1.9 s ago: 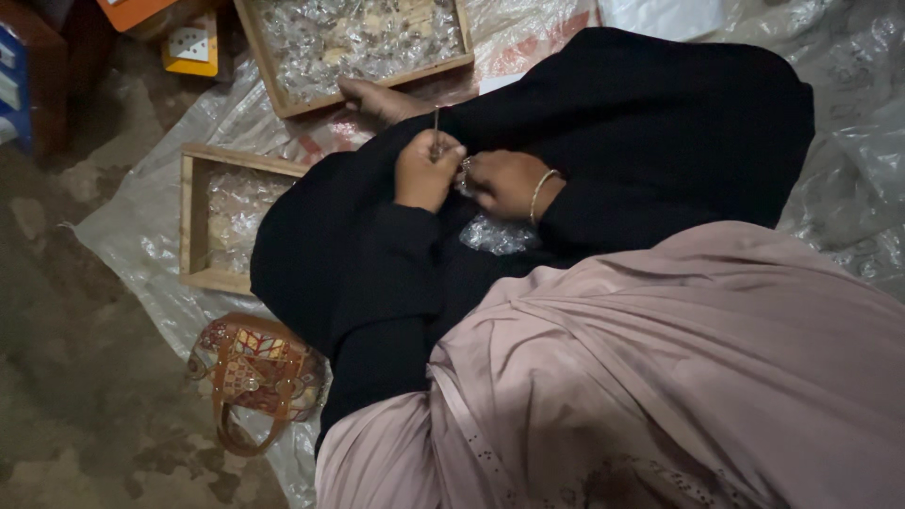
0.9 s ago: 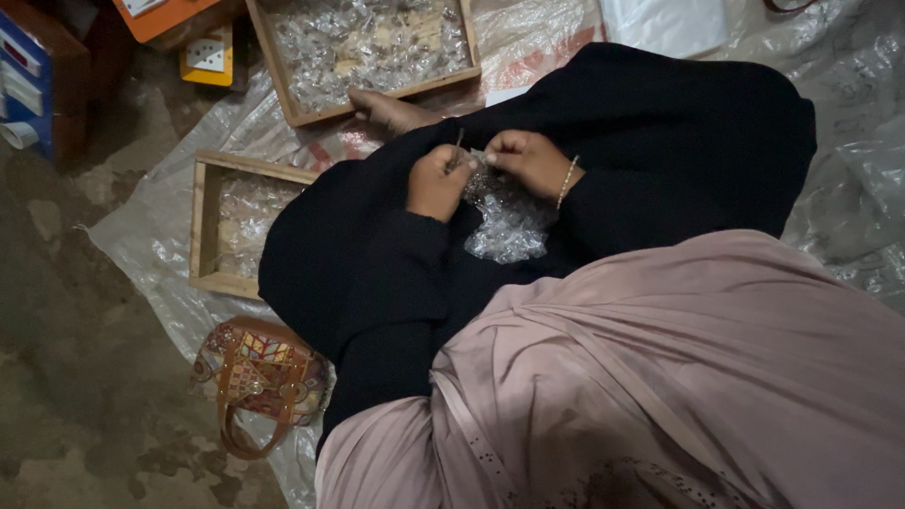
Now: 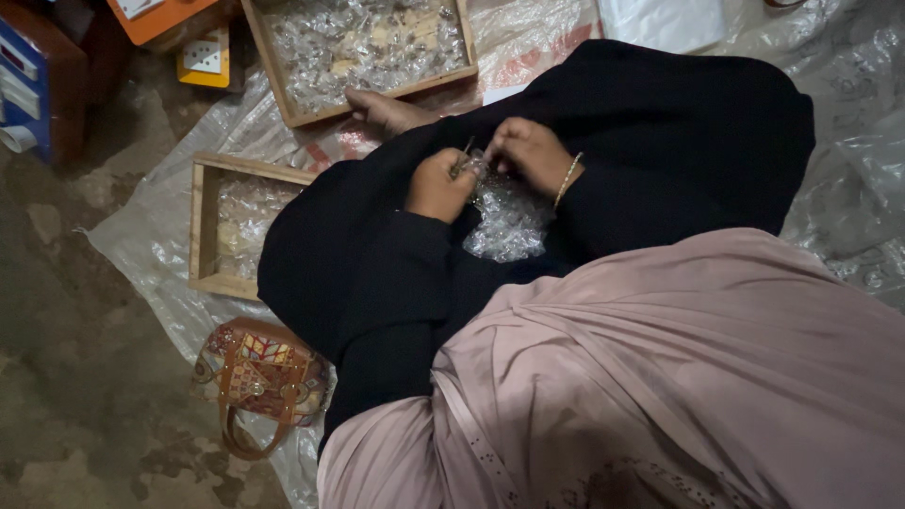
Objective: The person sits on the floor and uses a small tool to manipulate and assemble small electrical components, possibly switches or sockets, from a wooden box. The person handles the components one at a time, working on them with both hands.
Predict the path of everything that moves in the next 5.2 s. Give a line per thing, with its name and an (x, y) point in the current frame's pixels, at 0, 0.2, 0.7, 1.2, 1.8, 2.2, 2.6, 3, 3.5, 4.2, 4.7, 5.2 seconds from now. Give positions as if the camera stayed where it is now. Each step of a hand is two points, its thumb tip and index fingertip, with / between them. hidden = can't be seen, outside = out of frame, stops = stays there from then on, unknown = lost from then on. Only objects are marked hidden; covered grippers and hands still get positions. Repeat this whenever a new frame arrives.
small thin screwdriver: (462, 157) (464, 158) (468, 158) (473, 157) (479, 166) (472, 145) (474, 156) (471, 156) (459, 153) (462, 156) (471, 155) (446, 147)
left hand: (475, 170)/(469, 167) (476, 171)/(472, 168) (477, 172)/(469, 167) (475, 166)/(470, 165) (479, 172)/(476, 175) (475, 159)/(470, 163) (484, 166)/(478, 163) (481, 168)/(478, 168) (474, 166)/(475, 163) (461, 170)/(456, 165) (487, 168)/(476, 159) (457, 159)/(463, 152)
right hand: (494, 139)/(489, 144) (490, 160)/(481, 145) (489, 168)/(488, 168) (498, 142)/(497, 146) (491, 150)/(490, 146) (490, 156)/(487, 148) (494, 166)/(488, 135) (496, 178)/(477, 133) (487, 168)/(488, 170) (495, 162)/(501, 155) (491, 169)/(490, 159) (481, 200)/(472, 187)

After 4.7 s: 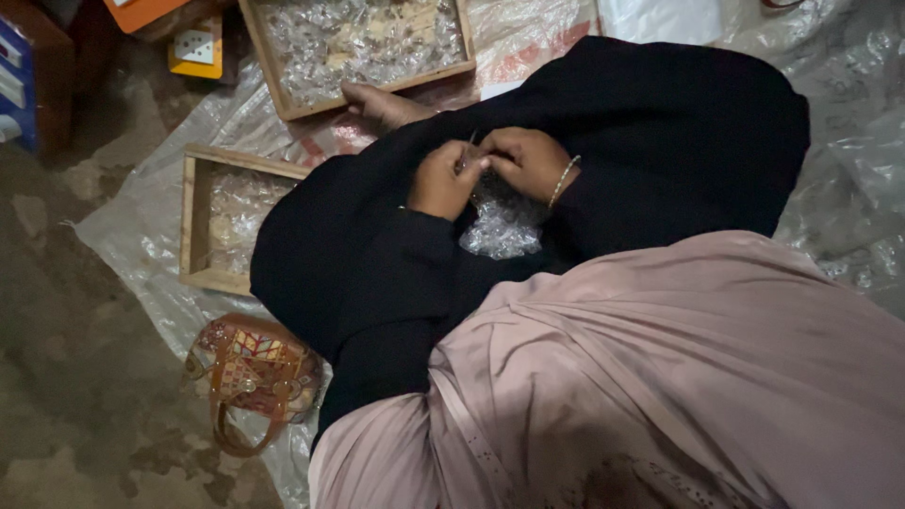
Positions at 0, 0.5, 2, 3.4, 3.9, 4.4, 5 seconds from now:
small thin screwdriver: (467, 148) (442, 140) (451, 147) (459, 152) (453, 147) (464, 154) (478, 163)
small clear plastic and metal component: (478, 163) (459, 161) (475, 165) stops
left hand: (483, 162)/(472, 153) (453, 153)/(459, 146) (469, 158)/(467, 159) (472, 165)/(468, 159) (460, 162)/(464, 165) (474, 166)/(469, 162) (473, 170)/(469, 170)
right hand: (487, 163)/(486, 153) (476, 194)/(468, 181) (483, 155)/(481, 154) (490, 157)/(489, 160) (487, 153)/(479, 153) (488, 172)/(479, 167) (488, 140)/(491, 150)

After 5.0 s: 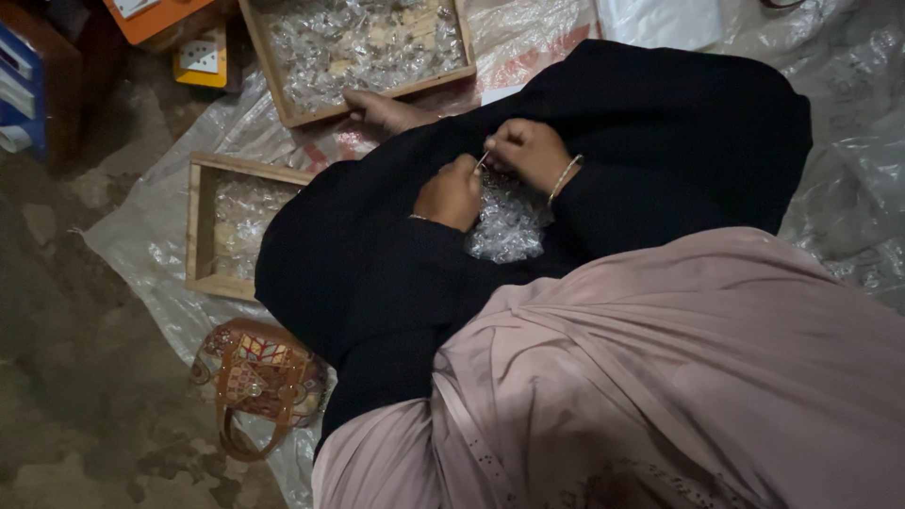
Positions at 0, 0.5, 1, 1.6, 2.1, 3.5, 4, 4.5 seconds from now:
small thin screwdriver: (479, 164) hidden hidden (468, 153) (466, 151) (466, 147) (470, 154) (446, 134)
left hand: (474, 171)/(471, 171) (479, 178)/(475, 177) (476, 162)/(471, 163) (481, 166)/(474, 163) (468, 162)/(464, 161) (460, 164)/(453, 164) (465, 170)/(459, 167) (464, 139)/(455, 140)
right hand: (490, 141)/(493, 150) (486, 167)/(485, 162) (483, 156)/(478, 148) (494, 179)/(492, 171) (487, 167)/(490, 164) (487, 169)/(489, 170) (489, 159)/(491, 152) (484, 170)/(482, 156)

